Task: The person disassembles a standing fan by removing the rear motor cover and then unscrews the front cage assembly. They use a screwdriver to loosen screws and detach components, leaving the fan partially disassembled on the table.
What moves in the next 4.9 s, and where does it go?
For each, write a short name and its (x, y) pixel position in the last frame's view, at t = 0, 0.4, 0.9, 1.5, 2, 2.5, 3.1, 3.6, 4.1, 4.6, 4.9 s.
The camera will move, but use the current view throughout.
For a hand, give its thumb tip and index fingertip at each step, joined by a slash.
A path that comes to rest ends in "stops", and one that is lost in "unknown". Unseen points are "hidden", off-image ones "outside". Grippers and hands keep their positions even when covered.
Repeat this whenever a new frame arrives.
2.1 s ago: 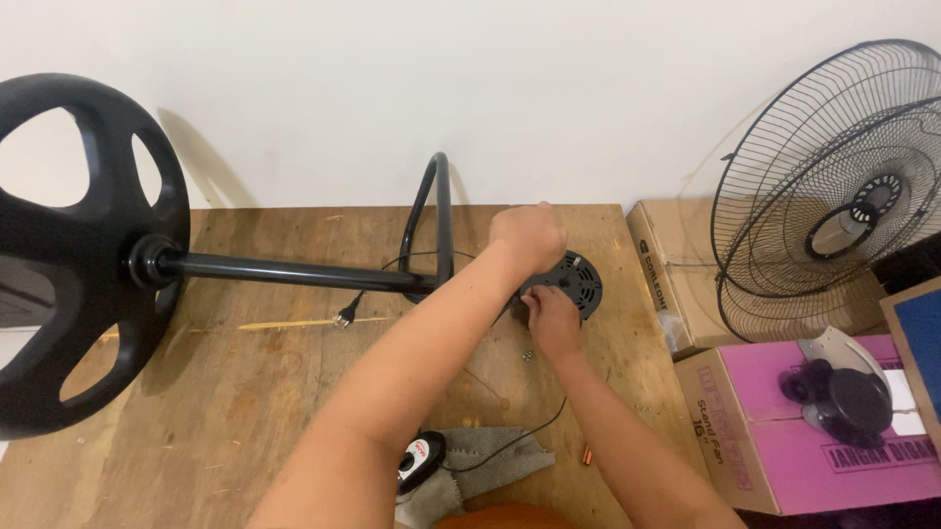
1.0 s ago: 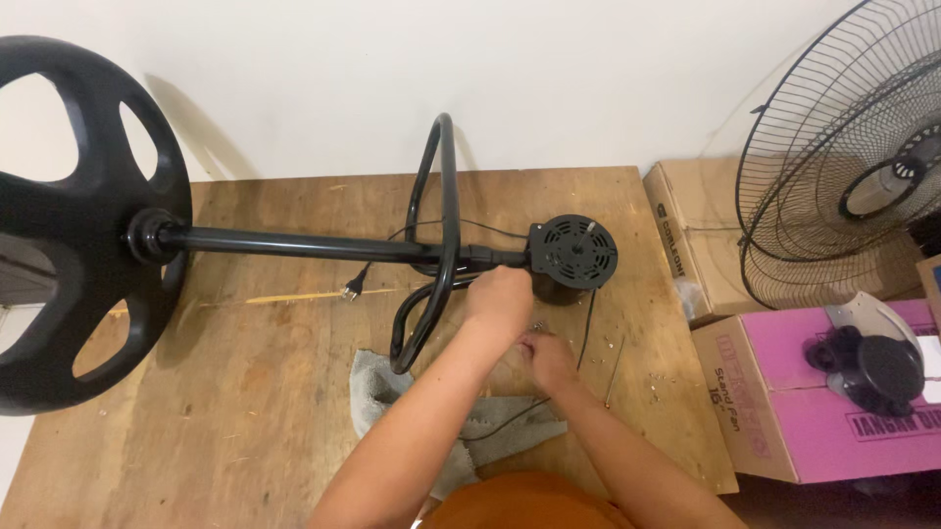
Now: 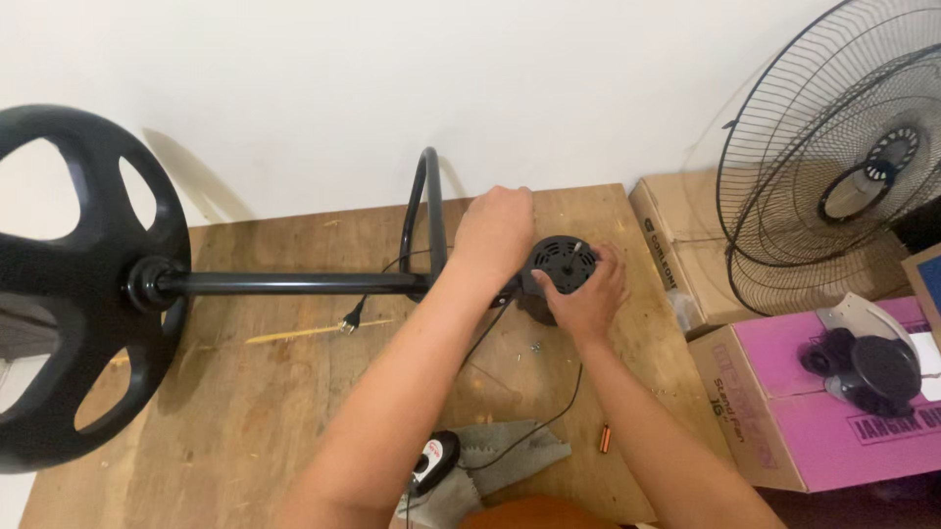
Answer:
left hand: (516, 220)/(515, 220) (523, 198)/(522, 204) (525, 201)/(523, 206) (526, 199)/(525, 205) (526, 199)/(523, 205) (523, 198)/(522, 202) (516, 190)/(516, 196) (525, 193)/(522, 199) (528, 198)/(523, 204) (537, 204)/(532, 207) (540, 191)/(526, 191)
right hand: (537, 274)/(600, 249) (517, 282)/(581, 241) stops

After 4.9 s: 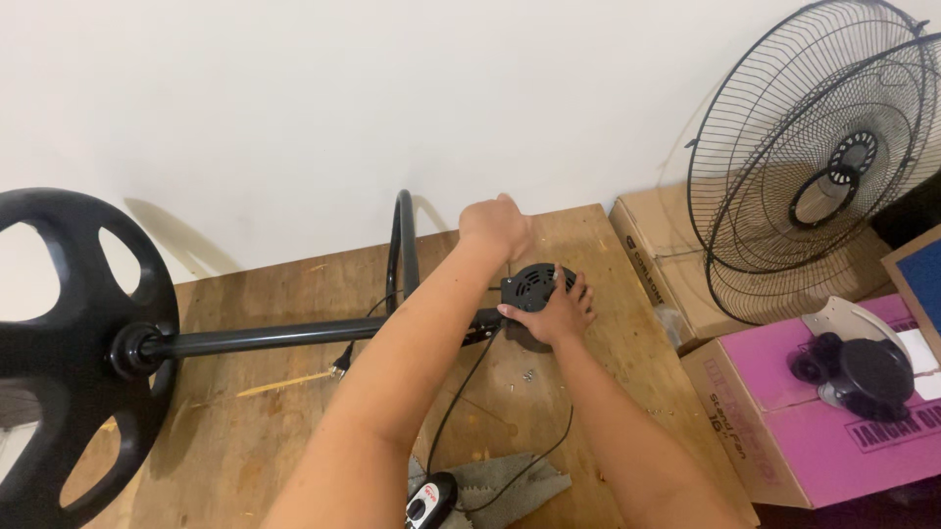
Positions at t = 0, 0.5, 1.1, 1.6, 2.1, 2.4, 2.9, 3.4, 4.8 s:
black round vented motor cover: (538, 287) (538, 287) (538, 287) (538, 287) (538, 287) (538, 287) (538, 287) (538, 287) (516, 301)
orange-handled screwdriver: (510, 269) (508, 261) (510, 266) hidden hidden hidden hidden hidden (484, 316)
left hand: (513, 218)/(500, 219) (505, 217)/(501, 225) (515, 218)/(504, 222) (522, 221)/(511, 208) (524, 223)/(513, 217) (515, 224)/(511, 222) (528, 216)/(512, 221) (511, 219)/(498, 216) (503, 331)/(492, 312)
right hand: (500, 311)/(561, 264) (500, 309)/(561, 264) (504, 307)/(577, 263) (499, 294)/(520, 270) (505, 288)/(515, 277) (507, 285)/(515, 277) (509, 280)/(515, 279) (507, 276)/(512, 271) (518, 339)/(575, 301)

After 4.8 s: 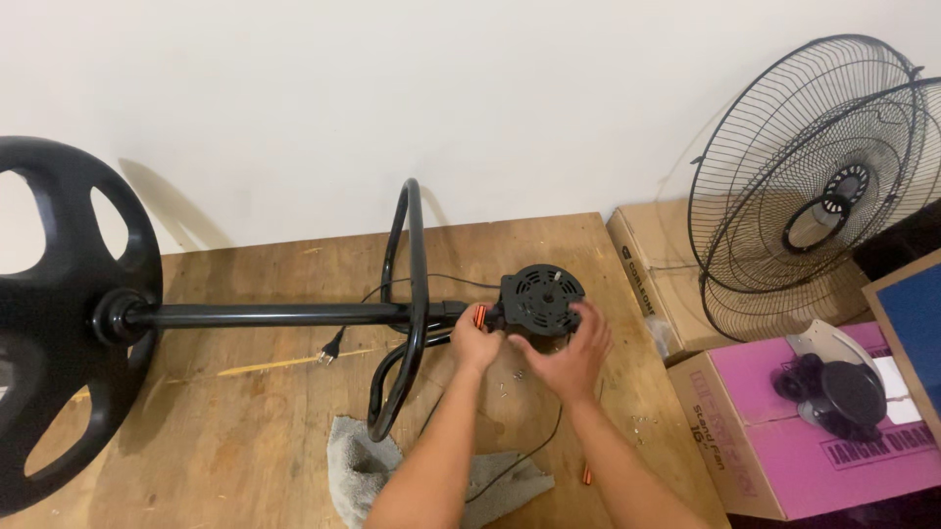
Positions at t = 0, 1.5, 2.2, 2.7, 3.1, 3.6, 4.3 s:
black round vented motor cover: (543, 300) (537, 283) (530, 280) (525, 277) (539, 289) (546, 279) (549, 288)
orange-handled screwdriver: (479, 316) (488, 317) (485, 316) (491, 301) (498, 289) stops
left hand: (498, 332)/(487, 313) (499, 332)/(486, 300) (495, 325)/(485, 307) (514, 307)/(501, 296) (513, 287)/(502, 292) (516, 281)/(507, 292) (512, 283)/(499, 286)
right hand: (515, 341)/(574, 308) (507, 302)/(583, 269) (513, 299)/(585, 264) (508, 301)/(562, 266) (545, 344)/(573, 268) (547, 336)/(568, 264) (570, 306)/(574, 293)

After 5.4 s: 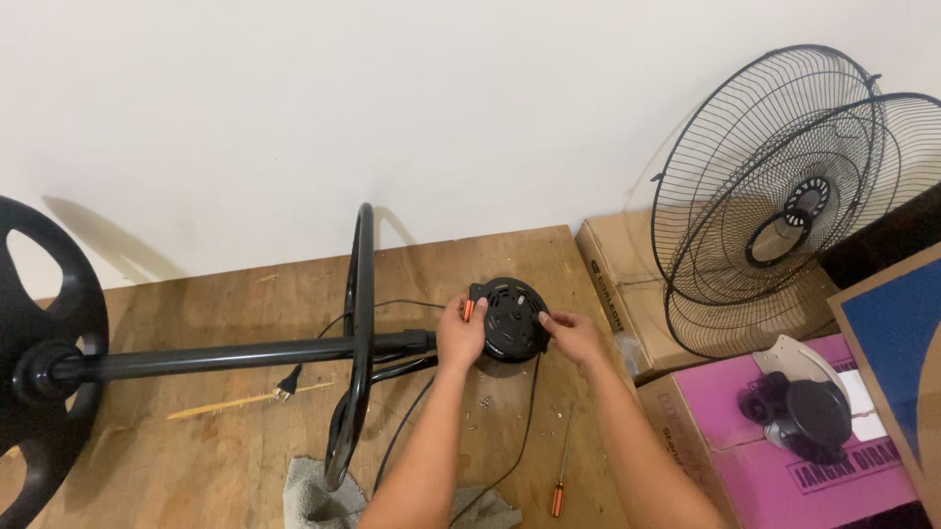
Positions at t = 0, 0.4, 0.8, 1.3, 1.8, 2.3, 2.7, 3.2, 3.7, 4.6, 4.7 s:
orange-handled screwdriver: (468, 310) (468, 312) (467, 313) (456, 311) (470, 377) (482, 387) stops
left hand: (482, 301)/(466, 300) (482, 305)/(471, 316) (484, 307)/(476, 324) (471, 310)/(456, 320) (478, 371)/(470, 372) (490, 394)/(476, 390) (483, 306)/(469, 315) (495, 302)/(473, 304) (475, 286)/(470, 284) (466, 289)/(455, 289) (467, 289)/(456, 291)
right hand: (542, 318)/(550, 317) (536, 323)/(540, 315) (533, 324)/(535, 322) (515, 343)/(550, 281) (501, 365)/(566, 301) (510, 361)/(542, 314) (521, 328)/(548, 312) (497, 356)/(540, 259) (494, 351)/(532, 274) (501, 343)/(533, 256) (503, 342)/(535, 254)

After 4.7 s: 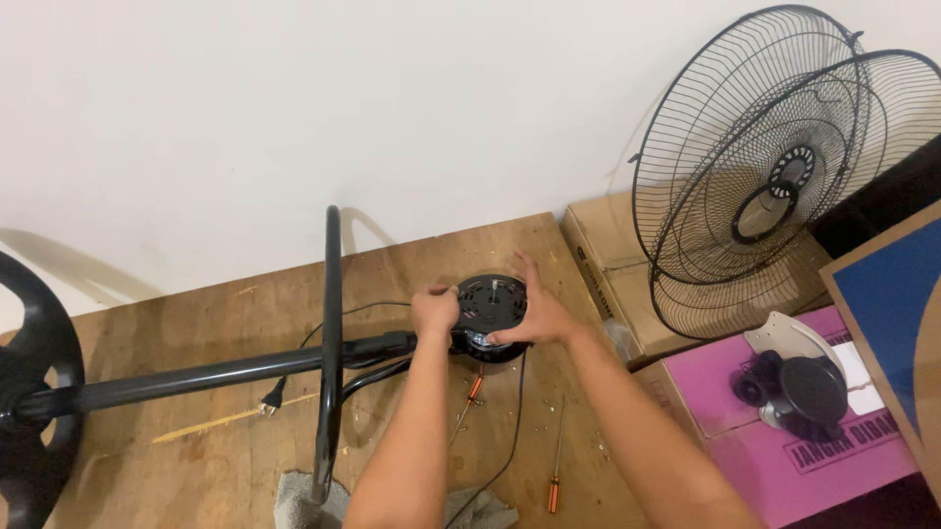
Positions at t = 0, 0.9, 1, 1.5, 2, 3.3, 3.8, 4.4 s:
black round vented motor cover: (491, 301) (490, 292) (489, 291) (486, 288) (487, 289) (546, 425) (550, 417) (547, 437)
left hand: (455, 288)/(445, 290) (463, 286)/(452, 286) (464, 283)/(454, 278) (462, 277)/(450, 280) (460, 283)/(454, 276) (506, 413)/(500, 410) (466, 420)/(450, 409) (461, 408)/(455, 393)
right hand: (493, 341)/(520, 248) (491, 332)/(526, 253) (491, 332)/(528, 254) (494, 325)/(535, 257) (513, 300)/(534, 262) (586, 396)/(592, 393) (581, 404)/(612, 393) (518, 424)/(523, 416)

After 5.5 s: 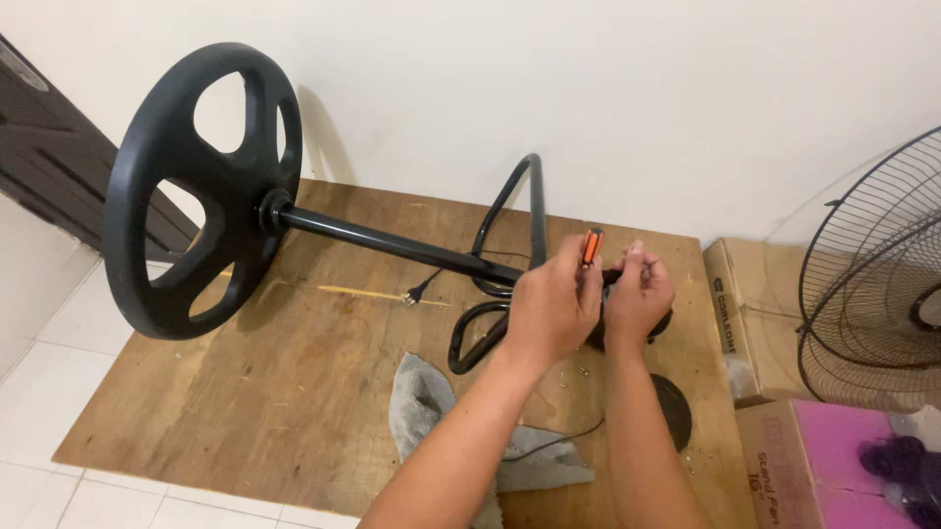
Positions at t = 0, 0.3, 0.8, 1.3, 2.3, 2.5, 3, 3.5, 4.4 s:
orange-handled screwdriver: (591, 248) (481, 182) (463, 214) (377, 205) (402, 207) (379, 205) (352, 196) (359, 207) (359, 210)
black plastic collar ring: (273, 212) (273, 212) (273, 212) (423, 204) (324, 109) stops
left hand: (592, 263)/(586, 244) (503, 195)/(494, 184) (459, 227)/(460, 212) (389, 204)/(390, 203) (368, 168)/(365, 143) (295, 101)/(270, 53) (240, 101)/(240, 49) (245, 94)/(244, 44) (245, 93)/(244, 45)
right hand: (638, 248)/(624, 254) (582, 227)/(576, 231) (442, 235)/(437, 214) (421, 245)/(443, 208) (408, 203)/(403, 206) (371, 207)/(375, 208) (344, 197)/(348, 197) (350, 207)/(353, 208) (349, 209)/(353, 211)

